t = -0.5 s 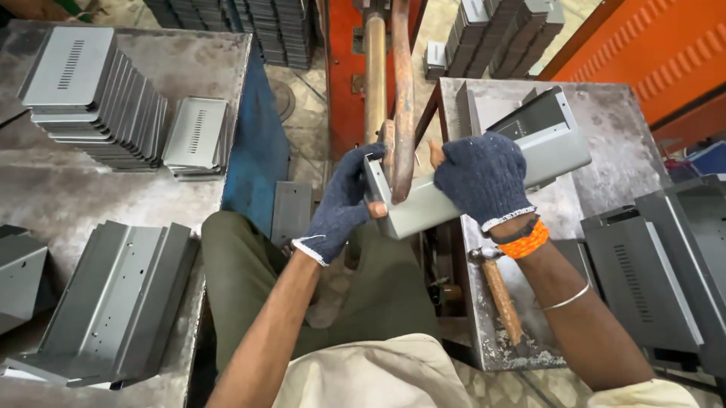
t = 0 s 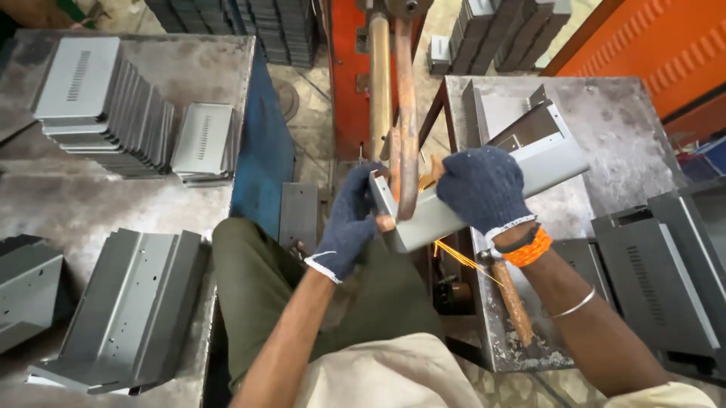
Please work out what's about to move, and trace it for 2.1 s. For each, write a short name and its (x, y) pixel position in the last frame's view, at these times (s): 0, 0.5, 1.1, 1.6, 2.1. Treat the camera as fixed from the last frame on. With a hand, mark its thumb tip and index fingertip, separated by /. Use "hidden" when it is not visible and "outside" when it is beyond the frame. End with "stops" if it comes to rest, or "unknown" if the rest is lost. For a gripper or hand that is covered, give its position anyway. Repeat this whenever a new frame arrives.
gray vented sheet-metal enclosure: (482, 178) (476, 168) (475, 208) (458, 258) (466, 249)
wooden-handled hammer: (510, 297) (510, 297) (510, 297) (519, 317) (527, 337)
left hand: (399, 225)/(383, 172) (399, 208)/(377, 164) (314, 200)/(357, 190) (371, 253)/(373, 268) (383, 253)/(386, 267)
right hand: (438, 174)/(449, 174) (438, 162)/(442, 156) (436, 180)/(453, 207) (522, 254)/(529, 258) (516, 327)/(522, 327)

